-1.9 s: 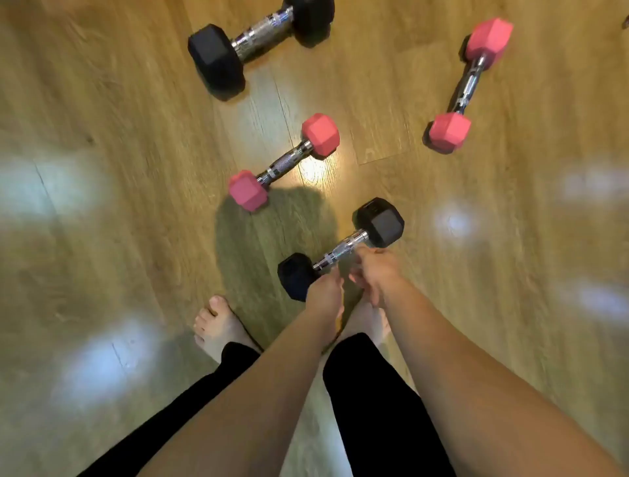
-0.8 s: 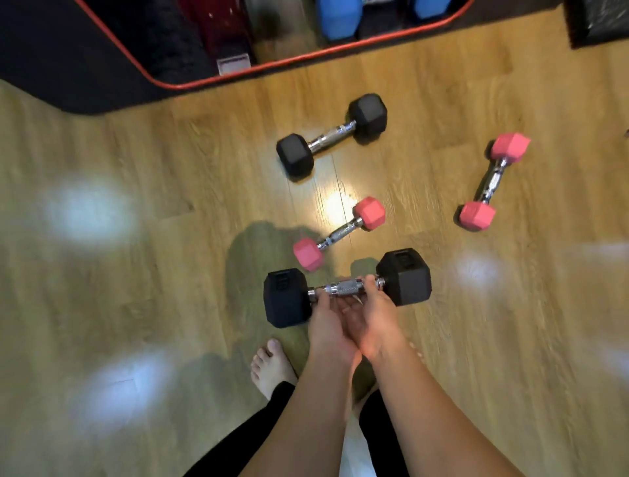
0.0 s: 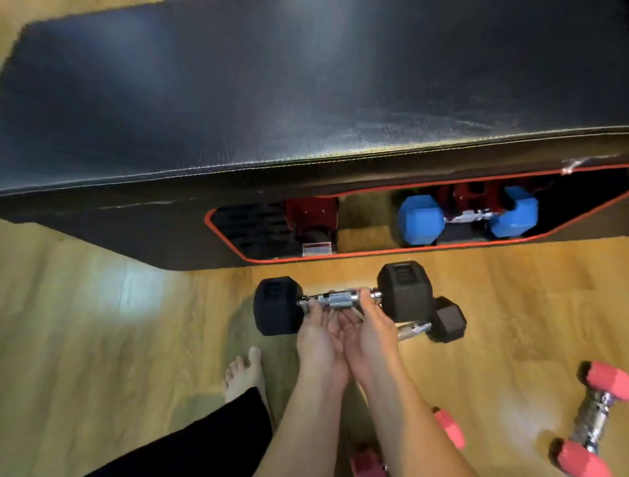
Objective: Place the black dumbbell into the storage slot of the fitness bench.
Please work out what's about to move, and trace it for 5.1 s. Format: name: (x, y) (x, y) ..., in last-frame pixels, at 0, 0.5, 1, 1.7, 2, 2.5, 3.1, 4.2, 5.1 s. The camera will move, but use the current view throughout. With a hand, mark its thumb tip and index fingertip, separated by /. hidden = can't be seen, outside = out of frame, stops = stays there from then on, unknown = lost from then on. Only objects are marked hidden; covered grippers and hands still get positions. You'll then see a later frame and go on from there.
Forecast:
black hex dumbbell: (341, 299) (324, 251) (317, 238) (317, 227) stops
black hex dumbbell: (411, 331) (411, 331) (411, 331) (411, 331) (411, 331) (411, 331) (411, 331) (402, 333) (312, 217)
left hand: (320, 301)/(333, 299) (312, 251)/(322, 251) (313, 246)/(318, 240) (310, 241)/(311, 234) (311, 243)/(310, 233) (307, 238)/(260, 217) (301, 238)/(264, 215) (376, 327)/(351, 332) (243, 226)/(229, 211)
right hand: (357, 293)/(344, 297) (329, 247)/(323, 249) (325, 244)/(321, 241) (327, 233)/(321, 228) (331, 233)/(326, 230) (333, 241)/(360, 210) (340, 237)/(358, 206) (420, 304)/(450, 305) unknown

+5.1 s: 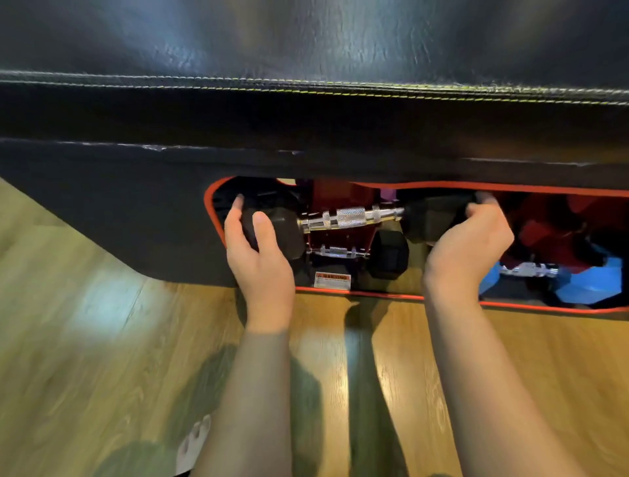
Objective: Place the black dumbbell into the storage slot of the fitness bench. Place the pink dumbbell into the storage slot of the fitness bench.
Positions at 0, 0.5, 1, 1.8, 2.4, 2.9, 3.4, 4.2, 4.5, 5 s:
black hex dumbbell: (351, 217) (342, 195) (343, 197) (343, 197) (344, 197) (345, 197) (346, 199) hidden hidden (353, 201)
coral pink dumbbell: outside outside outside outside outside outside outside outside outside (471, 454)
left hand: (253, 214)/(239, 195) (303, 190)/(261, 174) (320, 208)/(252, 185) (317, 204)/(253, 175) (318, 206)/(253, 177) (319, 203)/(256, 178) (328, 224)/(261, 202) outside outside (474, 457)/(466, 444)

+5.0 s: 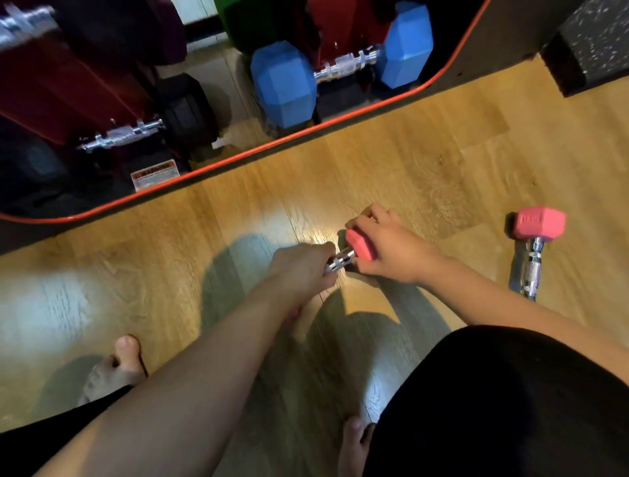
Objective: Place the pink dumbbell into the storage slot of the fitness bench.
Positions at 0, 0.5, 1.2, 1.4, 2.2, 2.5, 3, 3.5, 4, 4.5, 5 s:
coral pink dumbbell: (331, 267) (321, 223) (337, 197) (354, 128) outside outside outside stops
coral pink dumbbell: (532, 273) (532, 273) (532, 273) (532, 273) (532, 273) (532, 273) (532, 273) (532, 273) (532, 273) (532, 273) (557, 273)
left hand: (337, 267)/(331, 261) (306, 216)/(280, 192) (306, 193)/(273, 162) (319, 129)/(278, 85) (341, 13)/(288, 43) (329, 32)/outside (328, 29)/outside (326, 32)/outside (332, 25)/(275, 12) (410, 106)/(377, 53) (507, 327)/(512, 301)
right hand: (354, 266)/(349, 230) (355, 229)/(365, 202) (370, 206)/(390, 184) (391, 138)/(427, 114) outside (383, 3)/outside (382, 10)/outside (385, 3)/outside (382, 7)/outside (474, 119)/(505, 96) (519, 287)/(528, 296)

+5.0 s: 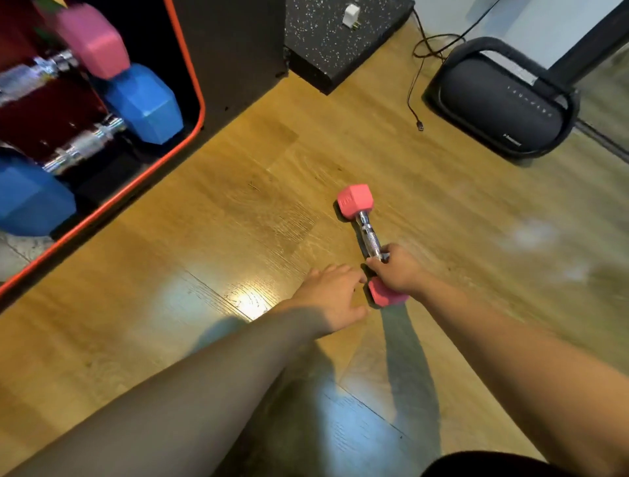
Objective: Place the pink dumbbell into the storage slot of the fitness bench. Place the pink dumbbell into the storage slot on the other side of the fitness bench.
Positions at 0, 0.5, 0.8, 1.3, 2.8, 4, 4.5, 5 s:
coral pink dumbbell: (371, 241) (286, 250) (175, 266) (149, 264) outside (7, 74) stops
left hand: (369, 306)/(364, 279) (287, 294)/(265, 261) (167, 293)/(166, 273) (143, 293)/(103, 264) outside unknown
right hand: (369, 260)/(381, 263) (265, 264)/(268, 272) (228, 255)/(243, 228) (220, 270)/(224, 235) outside unknown

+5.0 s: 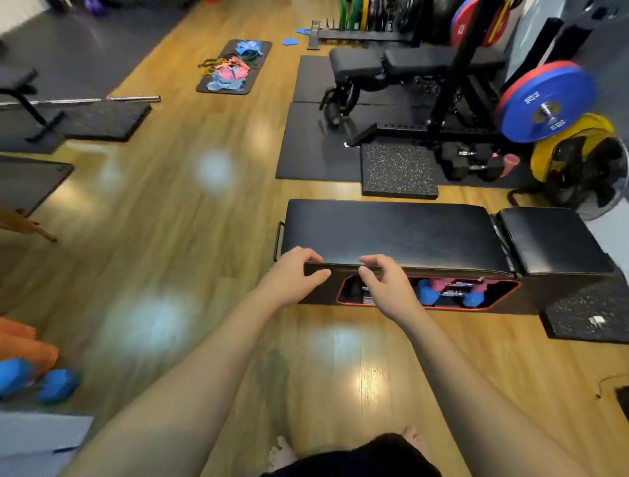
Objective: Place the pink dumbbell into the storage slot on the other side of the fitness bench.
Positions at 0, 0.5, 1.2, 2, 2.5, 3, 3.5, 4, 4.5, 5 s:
left hand: (328, 271)/(322, 263) (275, 218)/(274, 214) (252, 126)/(253, 127) (279, 77)/(283, 80) (333, 53)/(336, 54) (359, 53)/(363, 58) (365, 56)/(368, 62) (400, 79)/(403, 84) (413, 107)/(415, 113) (400, 150)/(401, 151)
right hand: (362, 265)/(361, 258) (316, 219)/(319, 212) (277, 141)/(279, 140) (291, 95)/(293, 94) (343, 77)/(346, 79) (353, 78)/(356, 80) (349, 76)/(351, 79) (380, 100)/(381, 106) (391, 120)/(391, 125) (384, 152)/(383, 154)

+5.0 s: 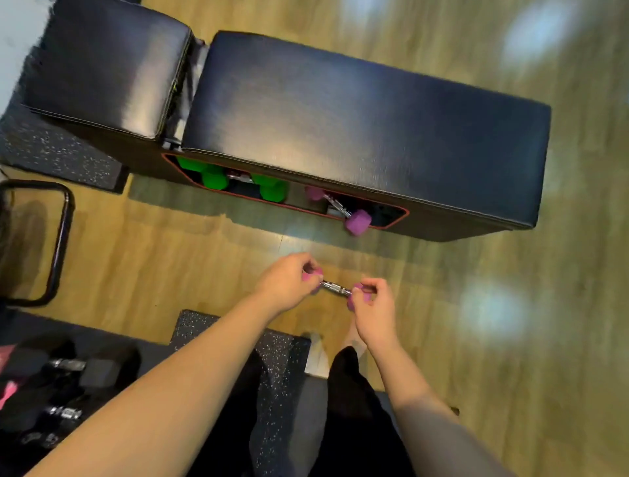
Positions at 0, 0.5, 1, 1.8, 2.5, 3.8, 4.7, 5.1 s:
magenta pink dumbbell: (335, 288) (337, 288) (336, 288) (348, 194) (351, 177) stops
left hand: (320, 277)/(319, 272) (328, 286)/(323, 269) (322, 283)/(314, 262) (325, 197)/(304, 177) (334, 187)/(306, 166) (297, 176)/(300, 170) (323, 198)/(315, 188) (332, 200)/(312, 185)
right hand: (352, 289)/(357, 282) (353, 292)/(359, 289) (352, 287)/(368, 284) (364, 209)/(389, 208) (360, 194)/(389, 190) (375, 210)/(396, 209) (357, 205)/(380, 201) (350, 209)/(382, 203)

